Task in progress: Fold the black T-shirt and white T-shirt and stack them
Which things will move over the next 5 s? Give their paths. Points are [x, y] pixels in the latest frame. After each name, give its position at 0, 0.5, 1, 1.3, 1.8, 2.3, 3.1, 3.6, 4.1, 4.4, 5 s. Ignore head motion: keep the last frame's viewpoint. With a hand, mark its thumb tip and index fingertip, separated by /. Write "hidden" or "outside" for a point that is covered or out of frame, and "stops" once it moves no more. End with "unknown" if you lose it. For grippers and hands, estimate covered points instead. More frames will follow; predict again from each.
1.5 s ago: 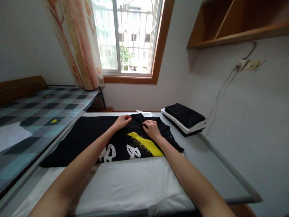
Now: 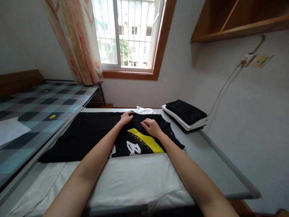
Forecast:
right hand: [141, 123]/[142, 125] [157, 117]/[158, 115] [157, 118]/[156, 116] [156, 118]/[157, 114] [154, 119]/[154, 115] [147, 122]/[146, 122] [146, 123]/[148, 127] [141, 129]/[143, 130] [146, 122]/[147, 119] [150, 120]/[153, 117] [146, 123]/[147, 118]

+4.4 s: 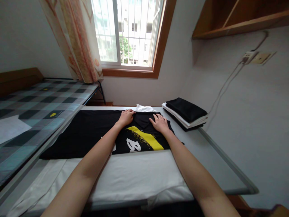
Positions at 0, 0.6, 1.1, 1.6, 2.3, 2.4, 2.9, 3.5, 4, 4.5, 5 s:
left hand: [132, 117]/[135, 114] [133, 117]/[136, 111] [131, 114]/[130, 110] [125, 113]/[129, 111] [131, 111]/[129, 111] [131, 112]/[129, 109] [132, 113]/[133, 112] [131, 113]/[133, 111] [131, 113]/[133, 112] [131, 113]/[133, 112] [130, 114]/[131, 113]
right hand: [150, 118]/[153, 115] [146, 121]/[147, 116] [146, 121]/[147, 116] unknown

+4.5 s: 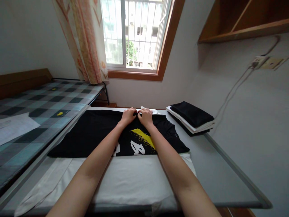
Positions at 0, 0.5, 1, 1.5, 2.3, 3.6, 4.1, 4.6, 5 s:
black T-shirt with yellow and white print: [123, 133] [124, 133] [123, 133] [123, 134] [123, 137] [122, 139] [124, 139] stops
left hand: [135, 115]/[137, 114] [134, 116]/[135, 115] [112, 113]/[114, 113] [84, 116]/[86, 117] [71, 132]/[74, 132] unknown
right hand: [139, 114]/[137, 113] [138, 115]/[137, 115] [139, 114]/[137, 115] [139, 115]/[137, 115] [141, 130]/[139, 129] [149, 133]/[146, 132] [173, 127]/[171, 126] [170, 130]/[168, 128] [166, 131]/[163, 127]

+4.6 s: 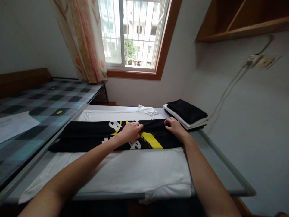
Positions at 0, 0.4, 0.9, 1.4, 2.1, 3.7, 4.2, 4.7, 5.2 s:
left hand: [138, 133]/[141, 130] [139, 130]/[139, 130] [139, 129]/[139, 129] [138, 132]/[139, 131] [137, 138]/[139, 138] [106, 136]/[109, 136] unknown
right hand: [166, 127]/[164, 125] [162, 128]/[160, 124] [167, 123]/[164, 122] [169, 125]/[169, 125] [172, 133]/[169, 133] [146, 133]/[148, 133] [140, 136]/[137, 136] [150, 123]/[149, 124] [165, 119]/[165, 122]

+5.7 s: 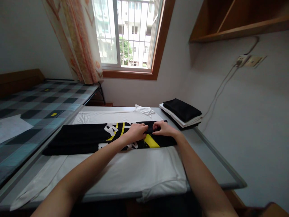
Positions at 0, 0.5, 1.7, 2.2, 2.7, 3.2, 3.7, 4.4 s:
left hand: [145, 134]/[146, 132] [145, 133]/[146, 132] [152, 133]/[150, 132] [151, 137]/[150, 127] [120, 130]/[122, 123] [87, 129]/[90, 123] [77, 127]/[75, 126] [74, 123]/[71, 125]
right hand: [153, 133]/[154, 130] [165, 130]/[162, 129] [168, 120]/[164, 122] [146, 125]/[147, 120] unknown

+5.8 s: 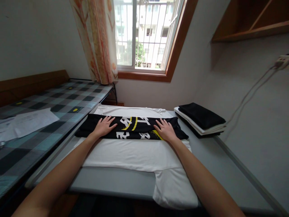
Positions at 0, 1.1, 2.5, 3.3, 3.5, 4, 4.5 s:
left hand: [117, 124]/[115, 118] [111, 121]/[109, 116] [96, 120]/[90, 122] [96, 120]/[89, 121] [95, 120]/[89, 120] [94, 122]/[89, 120] [93, 119]/[86, 120]
right hand: [154, 126]/[156, 120] [155, 125]/[157, 120] [160, 128]/[159, 124] stops

